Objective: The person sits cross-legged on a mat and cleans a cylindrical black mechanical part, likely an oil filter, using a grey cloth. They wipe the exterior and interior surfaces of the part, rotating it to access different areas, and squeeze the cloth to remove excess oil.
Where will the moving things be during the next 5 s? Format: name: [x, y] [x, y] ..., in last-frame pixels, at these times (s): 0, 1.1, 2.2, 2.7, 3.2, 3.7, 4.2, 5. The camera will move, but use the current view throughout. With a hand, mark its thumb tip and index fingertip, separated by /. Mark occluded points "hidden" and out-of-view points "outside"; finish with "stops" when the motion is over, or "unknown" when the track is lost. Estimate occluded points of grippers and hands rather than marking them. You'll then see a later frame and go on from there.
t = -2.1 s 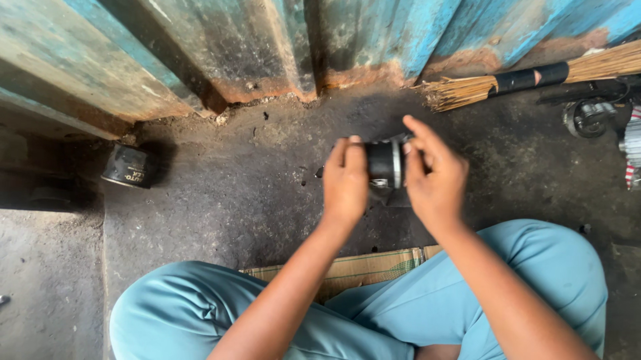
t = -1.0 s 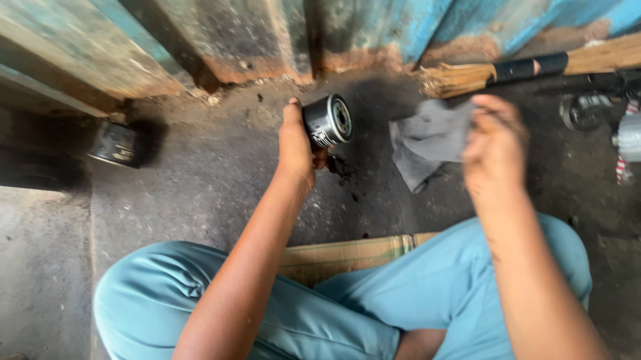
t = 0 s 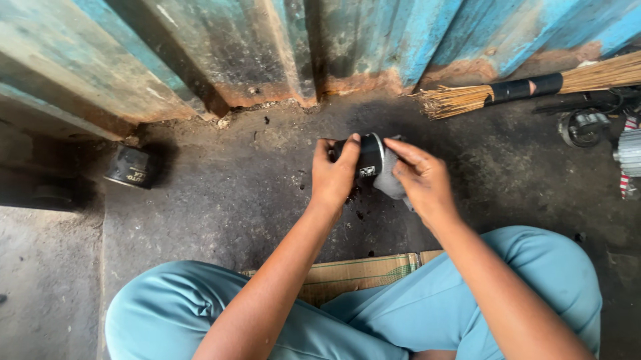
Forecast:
black cylindrical oil filter: [362, 156] [383, 151] [382, 149] [387, 149] [388, 152] [383, 153] [393, 149] [394, 145]
grey cloth: [392, 174] [404, 180] [403, 179] [405, 182] [406, 180] [401, 183] [406, 180] [412, 180]
left hand: [355, 136]/[346, 148] [398, 158]/[368, 138] [396, 161]/[377, 126] [397, 163]/[378, 128] [395, 172]/[380, 131] [390, 177]/[378, 132] [395, 180]/[386, 121] [398, 173]/[386, 127]
right hand: [390, 167]/[386, 142] [407, 140]/[403, 122] [405, 143]/[407, 122] [409, 141]/[411, 120] [412, 138]/[415, 120] [408, 141]/[416, 124] [418, 139]/[426, 122] [420, 142]/[424, 124]

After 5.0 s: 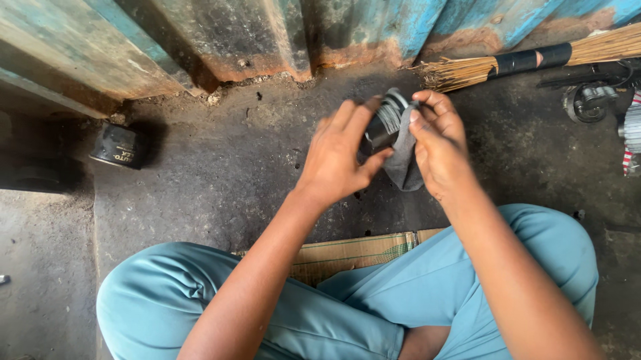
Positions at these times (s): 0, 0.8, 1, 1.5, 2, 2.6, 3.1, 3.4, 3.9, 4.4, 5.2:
black cylindrical oil filter: [384, 118] [379, 120] [385, 114] [378, 119] [373, 123] [370, 106] [349, 108] [352, 120] [357, 153] [355, 163] [319, 123]
grey cloth: [404, 156] [400, 157] [399, 156] [395, 156] [395, 160] [388, 144] [416, 121] [409, 126] [398, 136] [400, 146] [438, 131]
left hand: [388, 147]/[375, 99] [373, 118]/[364, 115] [374, 150]/[376, 102] [381, 155]/[368, 91] [363, 124]/[354, 97] [366, 120]/[353, 91] [330, 112]/[333, 91] [321, 115]/[352, 124] [334, 124]/[364, 138] [338, 127]/[377, 141] [335, 113]/[309, 97]
right hand: [412, 115]/[416, 97] [408, 119]/[409, 94] [411, 117]/[413, 88] [405, 121]/[409, 89] [398, 127]/[407, 98] [402, 122]/[409, 113] [466, 101]/[461, 97] [458, 98]/[450, 97] [439, 114]/[426, 117] [442, 116]/[431, 124] [522, 92]/[514, 103]

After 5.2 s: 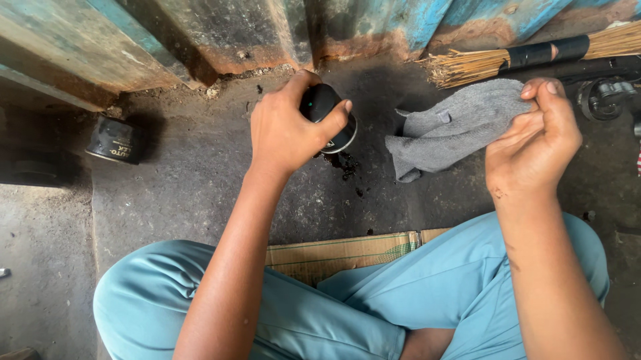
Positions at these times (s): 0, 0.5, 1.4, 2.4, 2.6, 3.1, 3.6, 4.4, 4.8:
black cylindrical oil filter: [329, 118] [329, 108] [329, 105] [327, 121] [340, 126] [347, 139] [343, 141] [341, 126] [363, 125]
grey cloth: [456, 128] [452, 128] [448, 131] [437, 132] [409, 137] [376, 163] [369, 169] [360, 154] [368, 173]
left hand: [347, 108]/[319, 91] [354, 115]/[324, 91] [337, 89]/[316, 84] [295, 79]/[339, 92] [308, 92]/[345, 102] [324, 104]/[365, 115] [318, 94]/[364, 117] [309, 96]/[336, 99] [368, 110]/[358, 85]
right hand: [551, 87]/[541, 99] [547, 88]/[539, 97] [536, 92]/[531, 97] [504, 97]/[504, 100] [423, 137]/[439, 122] [387, 164]/[387, 161] [376, 174]/[378, 172] [377, 170]/[377, 167] [418, 142]/[416, 134]

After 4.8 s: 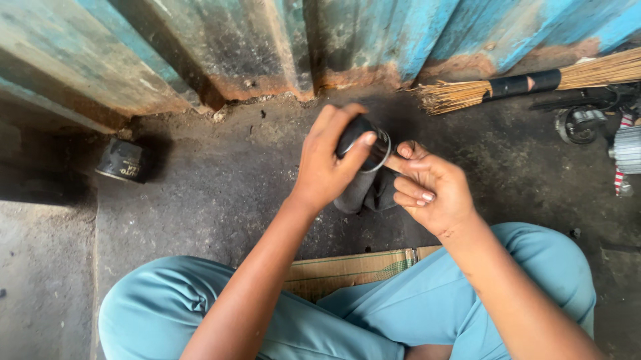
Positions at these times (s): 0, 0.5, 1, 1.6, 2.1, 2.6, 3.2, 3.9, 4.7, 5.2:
black cylindrical oil filter: [363, 145] [358, 152] [367, 139] [349, 154] [361, 138] [401, 127] [399, 156] [363, 135] [399, 134] [253, 87]
grey cloth: [367, 190] [376, 180] [383, 171] [374, 173] [373, 180] [378, 182] [377, 186] [375, 191] [407, 195] [503, 145]
left hand: [367, 132]/[358, 109] [346, 120]/[356, 129] [371, 145]/[366, 107] [355, 129]/[358, 134] [333, 105]/[353, 122] [386, 167]/[370, 74] [417, 187]/[401, 114] [381, 138]/[362, 118] [424, 152]/[394, 108] [243, 88]/[268, 76]
right hand: [414, 162]/[411, 154] [407, 169]/[407, 165] [420, 159]/[413, 157] [402, 202]/[401, 213] [428, 168]/[412, 186] [467, 137]/[454, 162] [439, 152]/[424, 148] [400, 151]/[418, 155] [447, 153]/[472, 164] [572, 130]/[584, 126]

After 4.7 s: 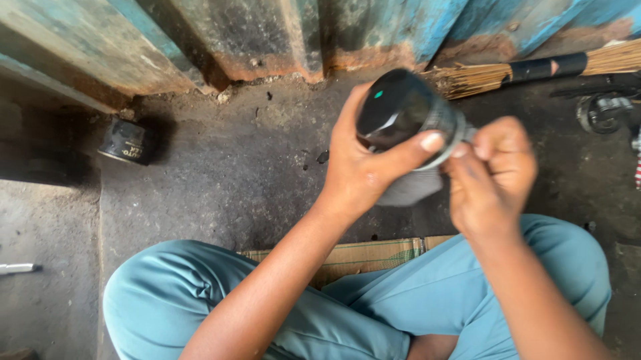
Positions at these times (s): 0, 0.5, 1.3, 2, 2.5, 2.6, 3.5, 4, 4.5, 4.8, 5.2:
black cylindrical oil filter: [408, 120] [257, 67] [319, 109] [345, 125] [392, 177] [394, 177] [379, 155] [375, 148] [372, 134] [376, 144] [380, 159]
grey cloth: [413, 184] [512, 138] [507, 145] [518, 121] [441, 136] [430, 140] [405, 139] [399, 155] [398, 164] [418, 135] [430, 127]
left hand: [433, 139]/[403, 93] [247, 66]/[273, 57] [325, 101]/[318, 97] [341, 106]/[356, 126] [408, 191]/[389, 159] [411, 196]/[389, 151] [389, 139]/[374, 145] [360, 116]/[371, 142] [347, 105]/[362, 128] [350, 113]/[369, 127] [361, 121]/[384, 133]
right hand: [456, 142]/[481, 154] [585, 123]/[598, 119] [589, 116]/[607, 105] [554, 111]/[561, 116] [466, 117]/[471, 110] [448, 126]/[453, 118] [411, 148]/[405, 131] [394, 168]/[391, 119] [412, 146]/[413, 122] [436, 126]/[434, 106] [449, 120]/[452, 94]

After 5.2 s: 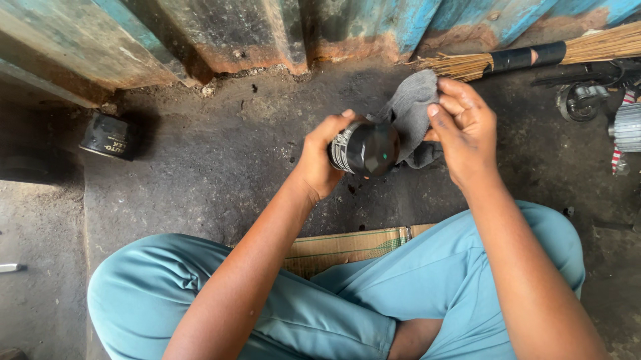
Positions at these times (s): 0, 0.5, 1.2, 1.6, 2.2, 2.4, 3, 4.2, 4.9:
black cylindrical oil filter: [364, 148] [374, 154] [354, 133] [344, 133] [330, 139] [352, 182] [407, 236] [345, 182] [360, 174]
grey cloth: [413, 115] [401, 145] [403, 151] [403, 192] [453, 147] [408, 146] [341, 150] [403, 183] [400, 156]
left hand: [343, 111]/[367, 122] [357, 118]/[376, 132] [330, 93]/[360, 108] [307, 85]/[347, 101] [300, 112]/[333, 127] [325, 149]/[354, 159] [395, 195]/[403, 212] [318, 151]/[331, 169] [346, 144]/[353, 161]
right hand: [430, 108]/[433, 82] [406, 124]/[404, 97] [441, 131]/[432, 125] [423, 178]/[398, 167] [519, 102]/[501, 97] [441, 146]/[437, 126] [381, 160]/[366, 159] [383, 171]/[373, 153] [389, 154]/[368, 148]

